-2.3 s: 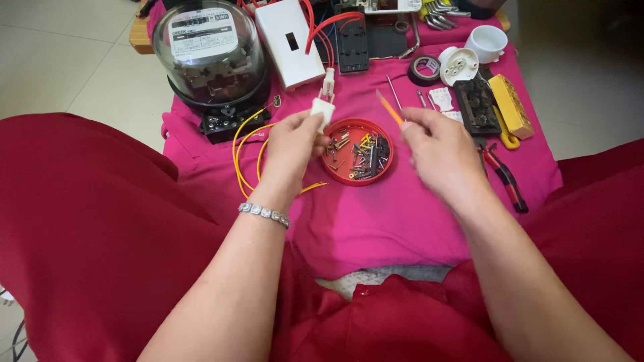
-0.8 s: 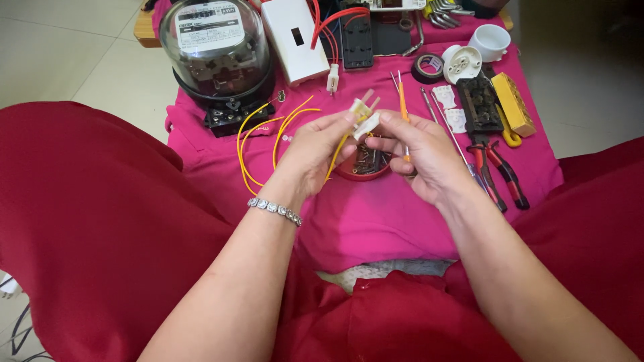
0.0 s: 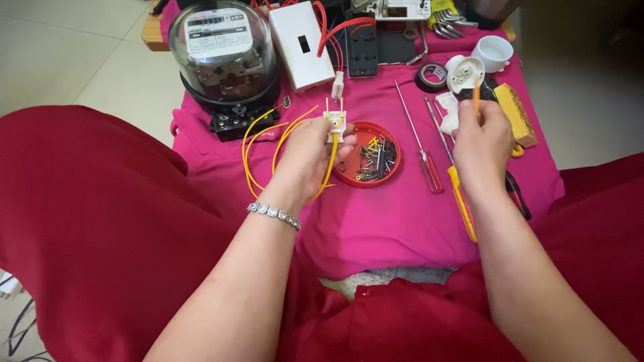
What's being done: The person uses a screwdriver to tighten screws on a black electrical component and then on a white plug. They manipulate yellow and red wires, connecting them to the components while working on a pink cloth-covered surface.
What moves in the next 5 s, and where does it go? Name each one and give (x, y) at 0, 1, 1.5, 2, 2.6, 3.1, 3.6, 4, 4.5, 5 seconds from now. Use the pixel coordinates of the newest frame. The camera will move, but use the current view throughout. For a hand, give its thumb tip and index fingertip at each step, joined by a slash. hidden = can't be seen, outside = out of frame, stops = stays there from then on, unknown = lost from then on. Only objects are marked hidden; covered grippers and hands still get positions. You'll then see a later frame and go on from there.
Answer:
small orange tester screwdriver: (476, 103) (341, 155) (387, 132) (429, 112) (360, 147) (382, 126) (390, 119) (385, 130) (475, 140) (465, 115)
white plug body half: (334, 123) (319, 127) (323, 132) hidden hidden hidden (353, 139) (358, 142) (459, 114) (449, 103)
bunch of yellow wires: (272, 156) (274, 167) (276, 172) (274, 170) (271, 172) (264, 166) stops
brass plug pin: (341, 105) hidden hidden hidden hidden hidden hidden hidden (334, 124) (329, 116)
brass plug pin: (327, 105) (321, 109) hidden hidden hidden hidden hidden hidden (323, 123) (316, 116)
left hand: (333, 125)/(337, 118) (295, 93)/(330, 106) (306, 102)/(330, 121) (294, 112)/(307, 122) (302, 104)/(309, 111) (346, 94)/(371, 127) (334, 97)/(350, 112) (328, 91)/(361, 93) (333, 135)/(333, 120) (327, 123)/(327, 118)
right hand: (464, 106)/(461, 112) (350, 164)/(331, 144) (349, 172)/(321, 139) (439, 121)/(424, 93) (372, 152)/(351, 132) (369, 113)/(369, 122) (372, 135)/(375, 127) (360, 139)/(368, 129) (467, 112)/(484, 112) (447, 134)/(452, 119)

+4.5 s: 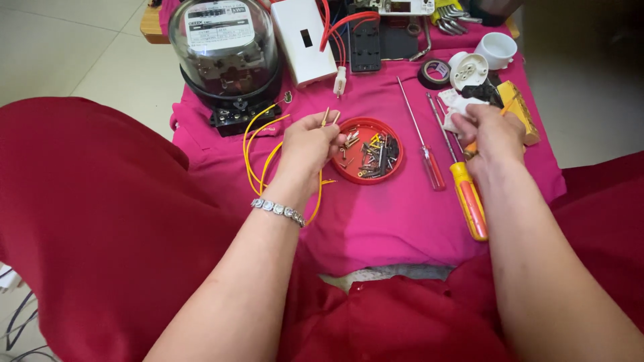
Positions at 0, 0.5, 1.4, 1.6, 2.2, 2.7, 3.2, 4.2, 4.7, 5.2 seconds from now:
small orange tester screwdriver: (483, 136) (473, 110) (438, 131) (447, 139) stops
long red-handled screwdriver: (423, 148) (423, 148) (423, 148) (424, 143) (435, 144) (418, 179) (416, 176) (413, 181) (421, 185) (415, 187)
white plug body half: (464, 109) (455, 98) stops
brass plug pin: (336, 119) (332, 109) (323, 101) (328, 99) (324, 100) (330, 104) (331, 102) (332, 103) (339, 111) (340, 106)
brass plug pin: (325, 117) (319, 110) (311, 106) (313, 103) (306, 98) (312, 104) (313, 100) (313, 98) (318, 105) (319, 101)
left hand: (335, 129)/(335, 114) (330, 117)/(329, 112) (322, 105)/(323, 108) (323, 104)/(327, 110) (320, 104)/(319, 108) (326, 107)/(331, 117) (327, 106)/(331, 114) (328, 108)/(329, 115) (332, 115)/(335, 125) (335, 113)/(338, 122)
right hand: (471, 107)/(489, 108) (451, 130)/(456, 114) (448, 138)/(445, 119) (426, 149)/(429, 143) (437, 157)/(437, 145) (418, 190)/(408, 173) (418, 186)/(407, 171) (416, 183)/(399, 171) (415, 196)/(404, 175) (411, 207)/(401, 191)

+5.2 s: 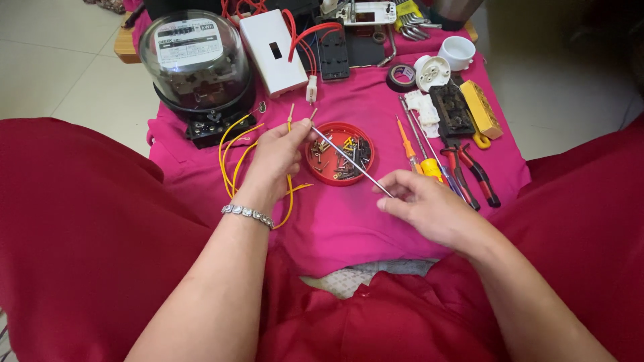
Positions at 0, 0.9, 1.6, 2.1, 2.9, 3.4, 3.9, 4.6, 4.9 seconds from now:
long red-handled screwdriver: (382, 189) (376, 182) (382, 180) (379, 179) (378, 181) (377, 180) (382, 179) (378, 179) (377, 176)
brass plug pin: (312, 117) (322, 127) (323, 122) (324, 122) (325, 123) (326, 124) (319, 137) hidden hidden
brass plug pin: (291, 113) (300, 120) (302, 118) (303, 119) (305, 119) (305, 119) (311, 125) (309, 113) (316, 115)
left hand: (306, 123)/(311, 132) (314, 132)/(317, 136) (318, 128)/(318, 134) (318, 127)/(319, 135) (320, 127)/(321, 134) (322, 128)/(321, 134) (316, 142)/(313, 141) (299, 124)/(311, 119) (310, 123)/(307, 116)
right hand: (384, 209)/(375, 194) (378, 185)/(375, 197) (383, 188)/(383, 182) (385, 181)/(378, 187) (382, 182)/(376, 191) (382, 185)/(375, 186) (385, 183)/(380, 185) (379, 185)/(372, 168) (378, 184)/(371, 166)

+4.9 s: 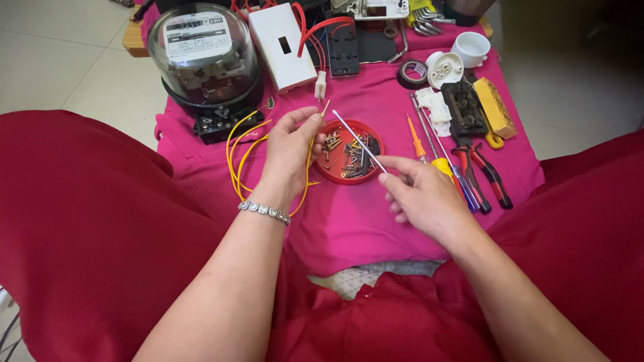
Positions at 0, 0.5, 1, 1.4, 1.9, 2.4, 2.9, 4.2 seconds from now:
brass plug pin: (324, 110) (321, 108) (318, 106) (319, 109) (326, 111) (325, 113) (326, 114) (312, 103)
left hand: (318, 117)/(314, 110) (314, 117)/(314, 116) (315, 109)/(316, 117) (316, 112)/(318, 116) (321, 119)/(323, 120) (321, 120)/(322, 125) (324, 121)/(331, 125) (311, 112)/(312, 108)
right hand: (386, 180)/(379, 162) (382, 183)/(376, 169) (379, 182)/(373, 174) (379, 182)/(374, 175) (379, 179)/(367, 188) (381, 181)/(374, 178) (384, 176)/(377, 176) (400, 184)/(390, 177)

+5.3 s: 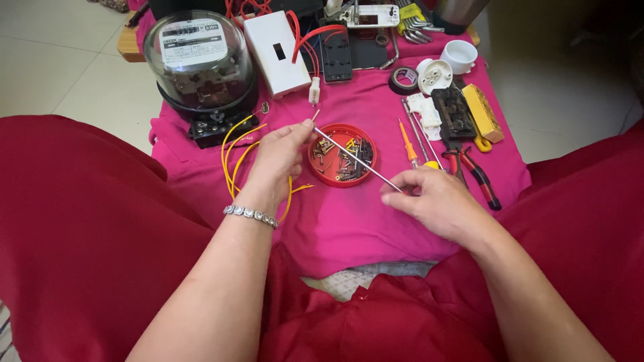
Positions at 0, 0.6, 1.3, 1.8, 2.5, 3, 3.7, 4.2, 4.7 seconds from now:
long red-handled screwdriver: (389, 184) (389, 181) (391, 180) (387, 179) (390, 180) (388, 178) (389, 179) (397, 172) (394, 176)
brass plug pin: (315, 118) (319, 119) (321, 117) (321, 119) (323, 117) (323, 115) (328, 116) (321, 132) (328, 141)
left hand: (310, 122)/(311, 128) (313, 124)/(315, 129) (319, 120)/(316, 126) (318, 124)/(318, 130) (321, 123)/(319, 129) (321, 121)/(320, 127) (325, 122)/(325, 126) (317, 139)/(315, 138) (325, 148)/(316, 140)
right hand: (391, 205)/(388, 194) (396, 188)/(393, 191) (392, 192)/(396, 188) (393, 184)/(389, 189) (388, 187)/(388, 185) (387, 185)/(384, 184) (394, 181)/(386, 187) stops

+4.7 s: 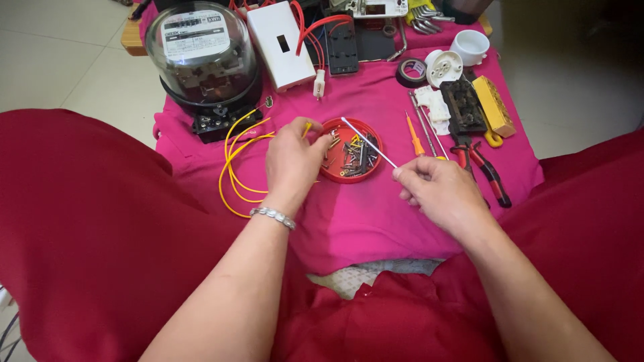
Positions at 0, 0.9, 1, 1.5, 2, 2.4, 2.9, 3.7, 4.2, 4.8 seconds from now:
bunch of yellow wires: (240, 166) (243, 172) (242, 173) (272, 184) (227, 181) (227, 188) (206, 180) stops
white plug with red wires: (320, 83) (320, 83) (320, 83) (320, 83) (320, 83) (320, 83) (320, 83) (320, 83) (323, 85) (343, 107)
left hand: (330, 142)/(321, 134) (322, 128)/(330, 129) (320, 122)/(328, 122) (258, 155)/(222, 135) (209, 153)/(217, 147) (210, 155)/(182, 144) (298, 134)/(300, 119) (297, 118)/(301, 106) (299, 118)/(305, 108) (299, 112)/(305, 94)
right hand: (404, 175)/(398, 180) (401, 187)/(404, 166) (401, 189)/(404, 169) (402, 184)/(399, 167) (400, 182)/(397, 164) (399, 179)/(396, 163) (380, 149)/(382, 140) (339, 72)/(337, 52) (317, 101)/(308, 89) (347, 104)/(351, 94)

